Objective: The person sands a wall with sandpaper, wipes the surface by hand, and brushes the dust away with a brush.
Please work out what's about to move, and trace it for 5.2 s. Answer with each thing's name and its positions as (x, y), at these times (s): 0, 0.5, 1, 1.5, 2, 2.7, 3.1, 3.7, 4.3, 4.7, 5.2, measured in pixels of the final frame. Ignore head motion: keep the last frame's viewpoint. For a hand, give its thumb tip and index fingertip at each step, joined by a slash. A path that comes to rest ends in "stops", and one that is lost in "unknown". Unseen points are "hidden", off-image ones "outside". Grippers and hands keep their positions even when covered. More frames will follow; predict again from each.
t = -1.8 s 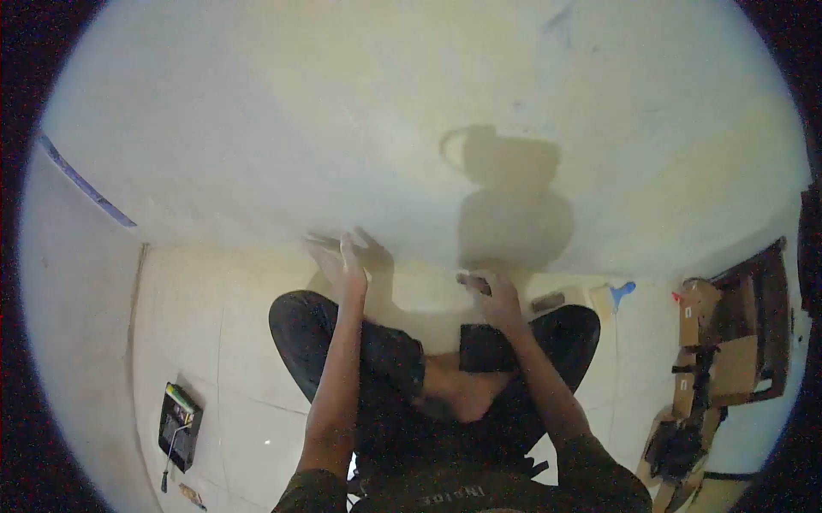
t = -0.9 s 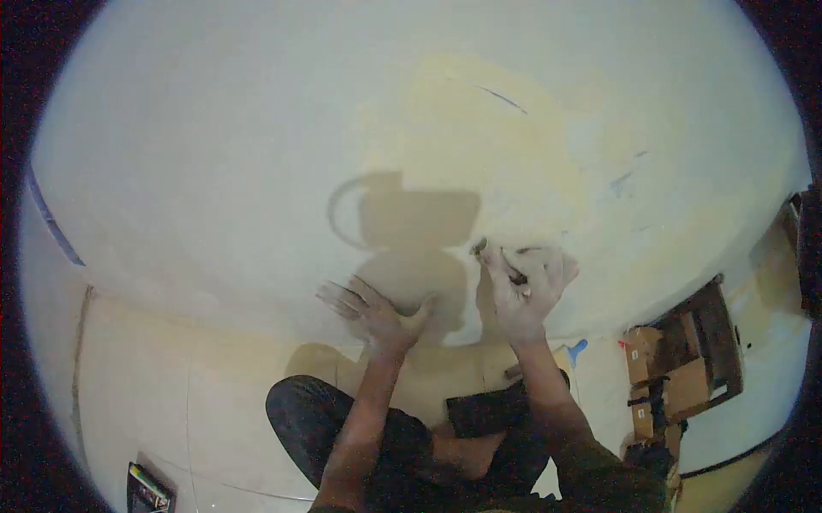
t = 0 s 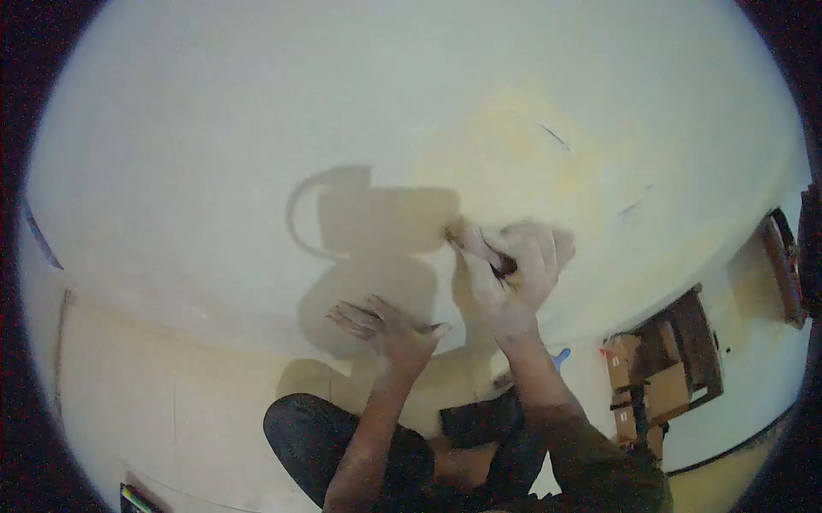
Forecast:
rolled piece of sandpaper: (483, 250) (481, 240) (471, 274) (423, 245) (433, 262) (465, 237) (475, 248) (450, 261) (394, 261) (404, 275) (401, 309)
left hand: (446, 329)/(366, 294) (444, 320)/(365, 287) (423, 321)/(366, 291) (397, 321)/(359, 300) (422, 326)/(353, 299) (436, 320)/(355, 285) (436, 314)/(359, 283) (428, 325)/(359, 300) (416, 328)/(349, 299) (386, 318)/(348, 299) (378, 322)/(341, 303)
right hand: (471, 240)/(489, 242) (467, 232)/(481, 233) (454, 261)/(468, 265) (422, 243)/(427, 249) (423, 246)/(432, 258) (443, 228)/(466, 232) (464, 232)/(476, 236) (432, 256)/(452, 261) (390, 256)/(395, 260) (389, 270)/(404, 272) (399, 291)/(401, 300)

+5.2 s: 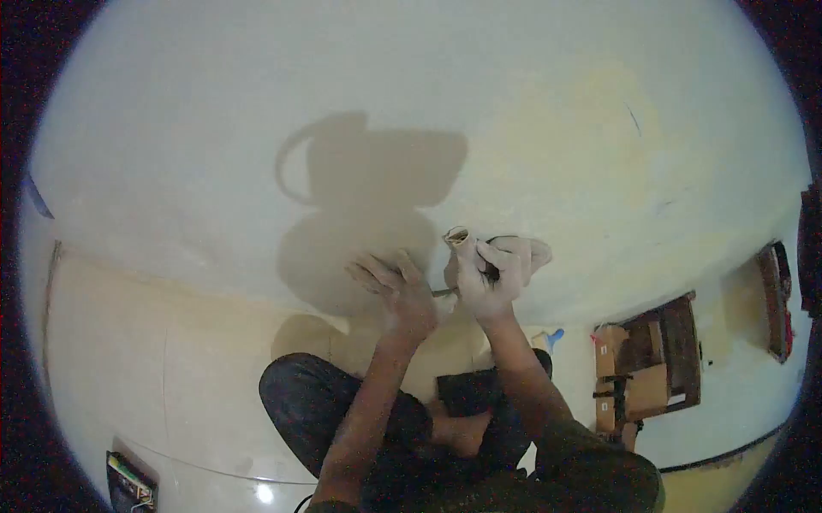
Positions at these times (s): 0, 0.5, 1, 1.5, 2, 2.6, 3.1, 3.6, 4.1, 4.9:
rolled piece of sandpaper: (473, 254) (470, 228) (509, 257) (536, 215) (514, 244) (505, 222) (513, 244) (522, 200) (533, 228) (494, 217)
left hand: (419, 270)/(391, 245) (437, 299)/(387, 264) (456, 297)/(394, 264) (456, 298)/(388, 261) (454, 294)/(381, 253) (459, 299)/(387, 262) (456, 292)/(388, 255) (456, 296)/(390, 255) (464, 288)/(393, 248) (444, 275)/(402, 251)
right hand: (469, 237)/(477, 244) (452, 226)/(474, 214) (487, 244)/(512, 247) (505, 210)/(539, 205) (487, 237)/(510, 225) (476, 217)/(499, 213) (489, 234)/(515, 228) (506, 194)/(532, 197) (504, 209)/(538, 215) (479, 210)/(499, 207)

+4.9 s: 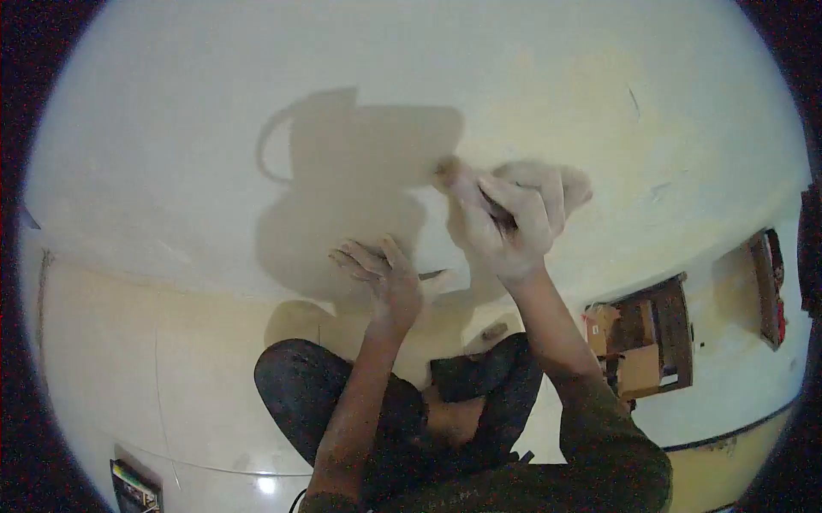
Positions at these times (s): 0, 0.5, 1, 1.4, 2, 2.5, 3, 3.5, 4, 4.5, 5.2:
rolled piece of sandpaper: (474, 194) (450, 216) (462, 224) (470, 193) (486, 210) (479, 161) (482, 224) (484, 187) (493, 166) (542, 98) (570, 67)
left hand: (427, 257)/(381, 233) (396, 251)/(380, 227) (407, 241)/(386, 228) (409, 248)/(382, 224) (415, 241)/(365, 224) (403, 235)/(384, 219) (396, 240)/(363, 234) (389, 244)/(370, 222) (430, 268)/(367, 229) (444, 268)/(370, 225) (448, 267)/(372, 224)
right hand: (458, 187)/(479, 183) (440, 217)/(447, 207) (451, 221)/(456, 212) (452, 187)/(472, 181) (458, 185)/(479, 190) (460, 151)/(486, 156) (452, 202)/(473, 205) (447, 172)/(475, 178) (467, 149)/(493, 153) (518, 89)/(552, 94) (543, 34)/(581, 66)

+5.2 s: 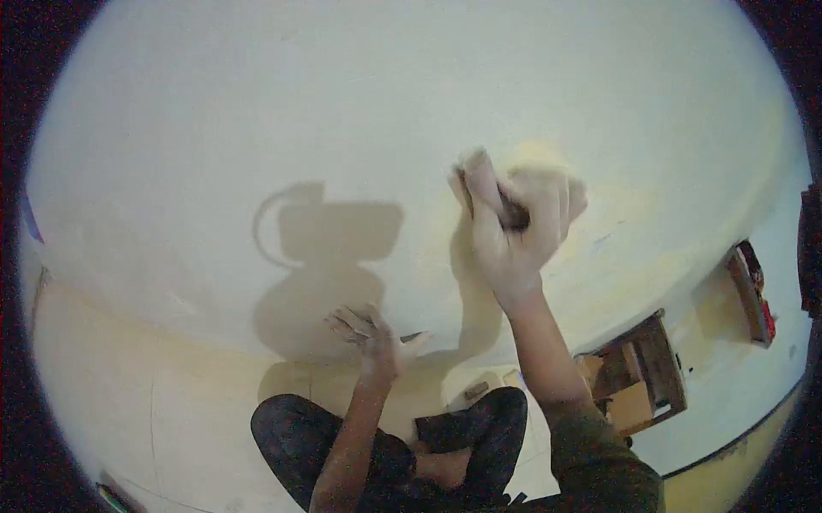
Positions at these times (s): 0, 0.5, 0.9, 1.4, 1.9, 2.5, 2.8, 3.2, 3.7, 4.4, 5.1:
rolled piece of sandpaper: (491, 192) (473, 216) (480, 203) (453, 378) (428, 389) (424, 391) (422, 393) (440, 357) (425, 359) (446, 360) (451, 351)
left hand: (425, 333)/(361, 299) (422, 334)/(358, 302) (420, 339)/(353, 304) (415, 329)/(343, 306) (422, 174)/(327, 91) (584, 407)/(594, 389) (589, 378)/(601, 359) (583, 159)/(604, 84) (523, 401)/(544, 387) (563, 293)/(577, 271) (593, 176)/(626, 142)
right hand: (474, 169)/(497, 191) (450, 199)/(481, 217) (465, 187)/(488, 202) (446, 382)/(449, 373) (428, 378)/(424, 385) (423, 377)/(420, 382) (433, 365)/(429, 370) (442, 347)/(439, 351) (429, 359)/(426, 360) (442, 348)/(432, 349) (455, 338)/(445, 339)

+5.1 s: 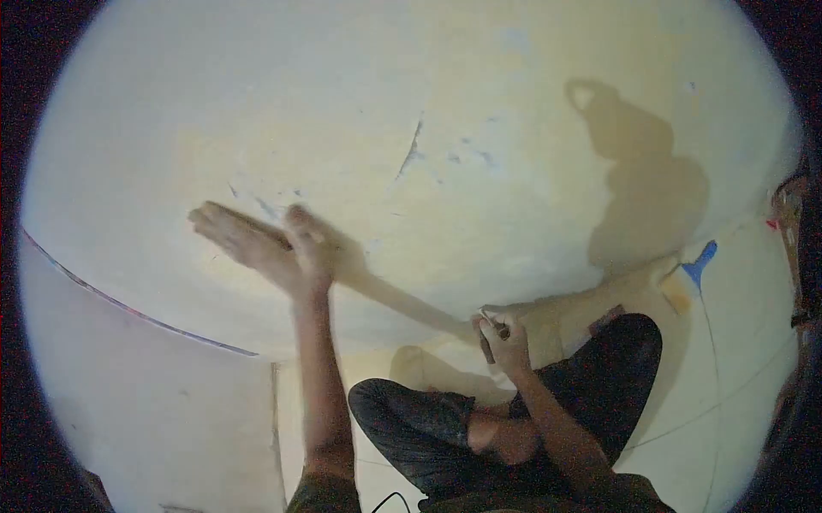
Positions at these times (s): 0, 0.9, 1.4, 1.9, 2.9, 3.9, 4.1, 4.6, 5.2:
rolled piece of sandpaper: (489, 333) (469, 348) (456, 355) (444, 361) (293, 348) (289, 326) (252, 309) (272, 315) (357, 358)
left hand: (272, 192)/(198, 216) (200, 225)/(137, 231) (458, 359)/(493, 360) (429, 373)/(416, 359) (295, 351)/(291, 345) (288, 320)/(291, 331) (258, 312)/(263, 323) (272, 312)/(270, 319) (345, 349)/(350, 352)
right hand: (484, 322)/(485, 320) (460, 340)/(465, 341) (448, 378)/(458, 376) (462, 360)/(468, 356) (430, 327)/(431, 317) (443, 281)/(476, 247) (443, 286)/(472, 254) (472, 274)/(489, 247) (378, 338)/(370, 315)

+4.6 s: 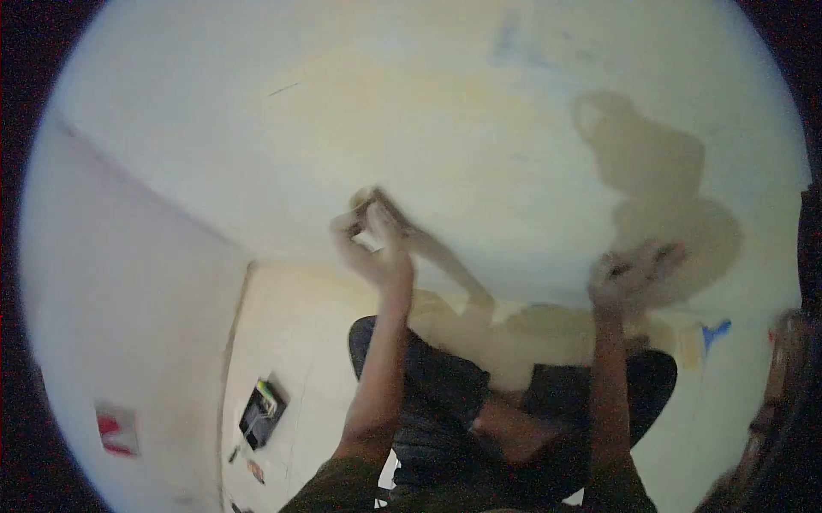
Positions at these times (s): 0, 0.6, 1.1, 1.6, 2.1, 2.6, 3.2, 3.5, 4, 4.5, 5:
rolled piece of sandpaper: (371, 210) (450, 295) (510, 251) (702, 229) (696, 230) (684, 238) (610, 264) (596, 255) (577, 260) (582, 237) (589, 218)
left hand: (375, 206)/(364, 214) (442, 281)/(442, 286) (398, 244)/(389, 229) (483, 112)/(393, 26) (491, 158)/(437, 85) (470, 213)/(436, 171) (484, 266)/(423, 231) (490, 271)/(425, 230) (490, 276)/(432, 234) stops
right hand: (614, 251)/(656, 239) (510, 282)/(514, 254) (514, 263)/(516, 246) (693, 237)/(714, 233) (678, 229)/(709, 230) (673, 242)/(691, 236) (602, 261)/(616, 255) (595, 254)/(605, 247) (574, 253)/(584, 248) (574, 236)/(587, 233) (578, 218)/(590, 209)

